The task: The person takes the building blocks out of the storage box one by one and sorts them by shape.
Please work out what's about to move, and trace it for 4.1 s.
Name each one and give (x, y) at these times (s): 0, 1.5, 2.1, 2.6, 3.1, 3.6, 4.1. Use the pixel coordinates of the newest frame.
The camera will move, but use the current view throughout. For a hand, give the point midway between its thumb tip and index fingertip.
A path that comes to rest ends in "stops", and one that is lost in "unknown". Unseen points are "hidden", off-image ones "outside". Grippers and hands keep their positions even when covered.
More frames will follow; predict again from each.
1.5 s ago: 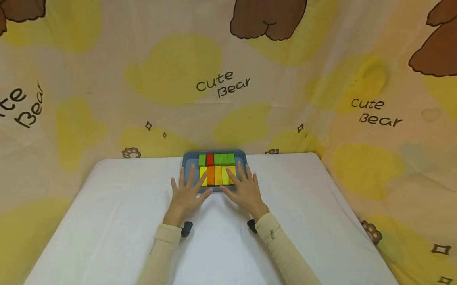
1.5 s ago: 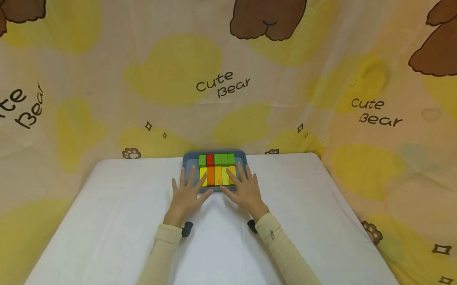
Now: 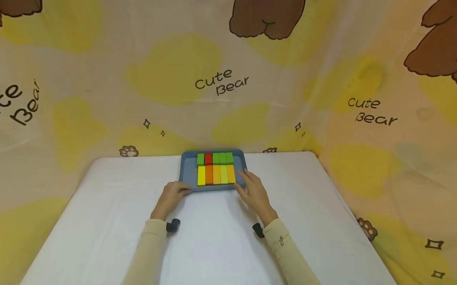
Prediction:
blue-gray plastic tray: (213, 169) (215, 186) (215, 186) (216, 190) stops
long golden yellow block: (231, 174) (231, 174) (234, 186) (232, 190) (231, 193) (238, 184) (256, 175)
left hand: (188, 191) (188, 212) (188, 211) (188, 218) stops
right hand: (234, 179) (228, 187) (228, 186) unknown

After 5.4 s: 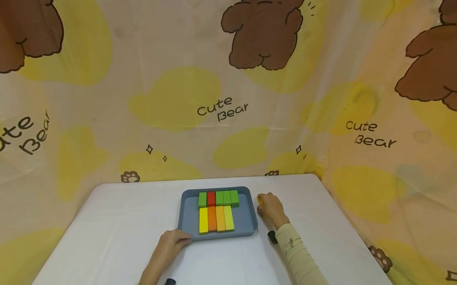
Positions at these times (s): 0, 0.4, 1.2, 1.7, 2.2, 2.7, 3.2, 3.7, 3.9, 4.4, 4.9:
long lime-yellow block: (229, 218) (229, 218) (229, 218) (229, 218) (226, 215) (225, 215) (225, 214) (224, 213) (225, 212) (237, 205) (258, 201)
right hand: (257, 203) (256, 200) (234, 203) (223, 213) (222, 215) (222, 215) (221, 217) (221, 215) (222, 213) (232, 202) (254, 197)

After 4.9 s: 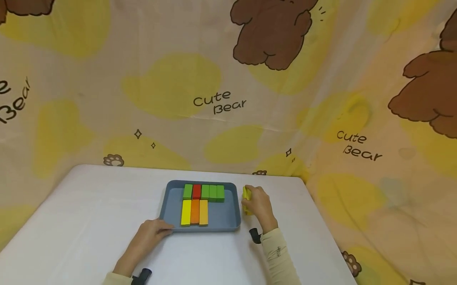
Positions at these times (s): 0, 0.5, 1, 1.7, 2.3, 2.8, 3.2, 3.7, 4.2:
long lime-yellow block: (246, 199) (257, 200) (257, 201) (257, 200) (256, 201) (258, 202) stops
right hand: (242, 194) (252, 198) (253, 200) (253, 200) (253, 200) (242, 190) (217, 197) (204, 204) (200, 207)

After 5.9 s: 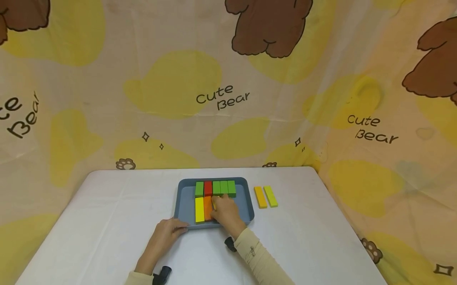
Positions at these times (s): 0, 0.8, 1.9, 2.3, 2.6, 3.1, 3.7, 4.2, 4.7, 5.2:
long light orange block: (214, 204) (236, 194) (278, 188) (278, 192) (277, 193) (277, 194) (277, 192) (279, 194) stops
right hand: (210, 208) (231, 193) (273, 188) (274, 192) (274, 193) (274, 193) (272, 189) (258, 183) (218, 196) (210, 201)

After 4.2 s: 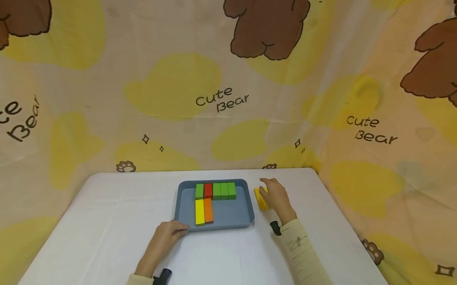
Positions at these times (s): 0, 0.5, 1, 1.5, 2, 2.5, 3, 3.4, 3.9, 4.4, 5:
long dark orange block: (208, 210) (208, 210) (208, 210) (208, 210) (206, 208) (205, 207) (206, 205) (206, 205) (205, 207) (218, 202) (251, 188)
right hand: (258, 185) (218, 198) (210, 202) (206, 207) (202, 209) (201, 211) (201, 211) (201, 211) (202, 210) (215, 201) (246, 188)

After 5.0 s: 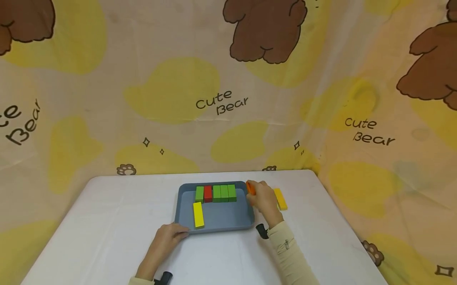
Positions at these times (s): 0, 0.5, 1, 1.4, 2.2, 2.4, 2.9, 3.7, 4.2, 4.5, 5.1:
long dark orange block: (251, 190) (275, 189) (284, 193) (286, 195) (286, 196) (286, 196) (286, 196) (289, 199) stops
right hand: (246, 189) (269, 187) (279, 192) (282, 194) (282, 197) (282, 197) (282, 196) (252, 191) (222, 194) (207, 199) (194, 211)

